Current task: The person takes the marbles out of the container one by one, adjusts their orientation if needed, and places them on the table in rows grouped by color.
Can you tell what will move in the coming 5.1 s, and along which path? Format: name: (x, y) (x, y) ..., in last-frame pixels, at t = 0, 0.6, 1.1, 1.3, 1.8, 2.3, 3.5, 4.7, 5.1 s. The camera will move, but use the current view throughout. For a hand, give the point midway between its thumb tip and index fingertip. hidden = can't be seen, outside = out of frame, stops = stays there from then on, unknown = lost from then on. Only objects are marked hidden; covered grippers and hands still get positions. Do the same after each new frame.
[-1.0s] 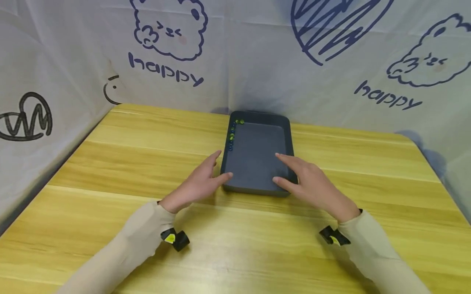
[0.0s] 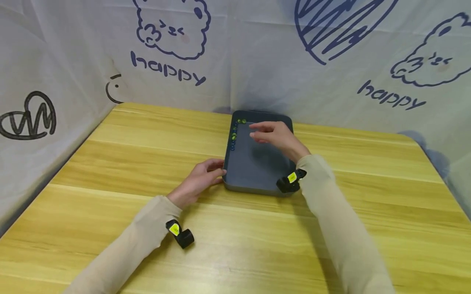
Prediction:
blue glass marble: (232, 149) (232, 149) (232, 149) (232, 149) (234, 148) (235, 145) (244, 126) (242, 159) (235, 168)
right hand: (248, 132) (237, 137) (232, 143) (231, 144) (230, 148) (232, 146) (241, 129) (240, 159) (232, 168)

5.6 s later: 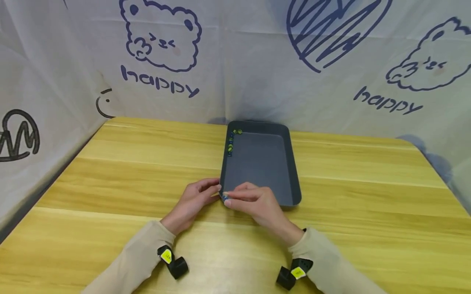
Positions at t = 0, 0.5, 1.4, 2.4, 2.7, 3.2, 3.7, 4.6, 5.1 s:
blue glass marble: (225, 198) (223, 208) (220, 219) (218, 224) (216, 224) (218, 225) (217, 226) (215, 226) (213, 223)
right hand: (224, 195) (222, 204) (219, 215) (215, 220) (215, 222) (216, 222) (215, 223) (215, 221) (211, 220)

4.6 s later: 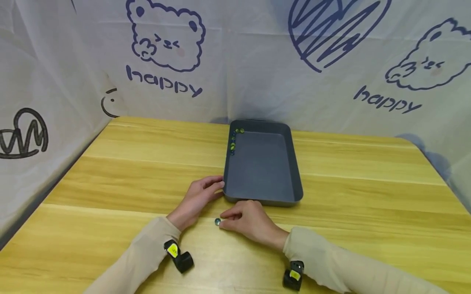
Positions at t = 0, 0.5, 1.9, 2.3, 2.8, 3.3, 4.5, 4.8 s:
right hand: (219, 217) (215, 216) (217, 215) (219, 214) (232, 210) (242, 173) (241, 135) (237, 138)

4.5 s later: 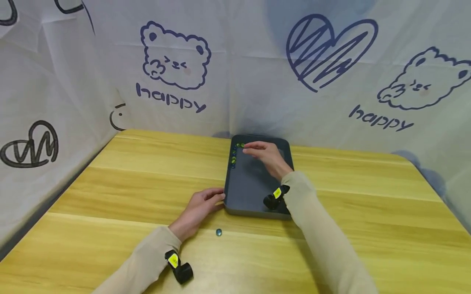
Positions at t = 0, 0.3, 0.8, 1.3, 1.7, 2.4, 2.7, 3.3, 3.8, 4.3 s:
blue-green glass marble: (233, 166) (233, 166) (233, 166) (233, 165) (233, 165) (234, 166) (234, 166) (234, 164) (238, 153) (238, 154)
right hand: (242, 148) (239, 151) (233, 156) (231, 161) (231, 164) (231, 166) (230, 165) (232, 163) (235, 153) (236, 153)

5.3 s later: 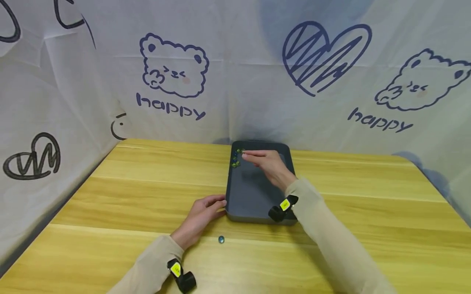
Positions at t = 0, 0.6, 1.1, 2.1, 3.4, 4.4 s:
blue-green glass marble: (244, 154) (242, 168) (243, 183) (243, 217) (238, 239) (235, 239)
right hand: (241, 154) (240, 167) (241, 182) (240, 214) (235, 234) (232, 236)

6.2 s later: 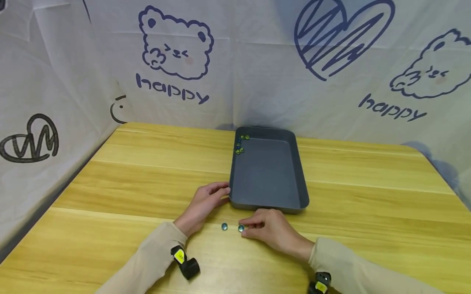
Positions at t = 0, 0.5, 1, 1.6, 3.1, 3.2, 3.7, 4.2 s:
right hand: (238, 224) (238, 224) (238, 224) (239, 222) (239, 225) (239, 225) (242, 224) (253, 220)

